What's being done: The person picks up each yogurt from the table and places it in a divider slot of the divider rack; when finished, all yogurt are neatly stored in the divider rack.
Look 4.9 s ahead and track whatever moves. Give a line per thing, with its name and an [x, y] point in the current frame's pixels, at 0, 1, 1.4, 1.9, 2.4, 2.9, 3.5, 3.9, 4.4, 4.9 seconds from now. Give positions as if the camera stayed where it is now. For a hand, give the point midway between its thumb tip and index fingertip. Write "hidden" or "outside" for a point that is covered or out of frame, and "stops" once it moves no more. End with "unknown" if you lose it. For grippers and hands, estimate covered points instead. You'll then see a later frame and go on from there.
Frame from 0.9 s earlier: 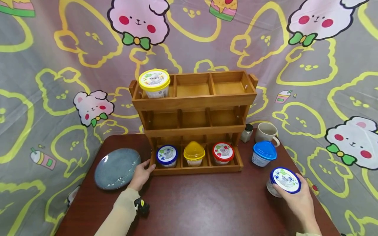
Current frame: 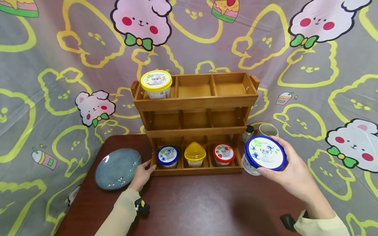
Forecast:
yogurt cup with round dark blue rimmed lid: [263, 155] [205, 72] [195, 74] [196, 81] stops
right hand: [265, 152] [205, 62] [194, 65] [194, 74] [196, 75] [196, 74] [205, 66] [238, 62] [281, 104] [282, 151]

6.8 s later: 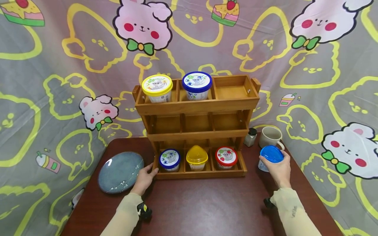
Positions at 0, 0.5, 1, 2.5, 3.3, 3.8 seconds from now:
yogurt cup with triangular light blue lid: [270, 158] [271, 165] [268, 181] [254, 80] [235, 78] [236, 79]
right hand: [273, 154] [275, 162] [270, 176] [260, 70] [237, 68] [239, 71]

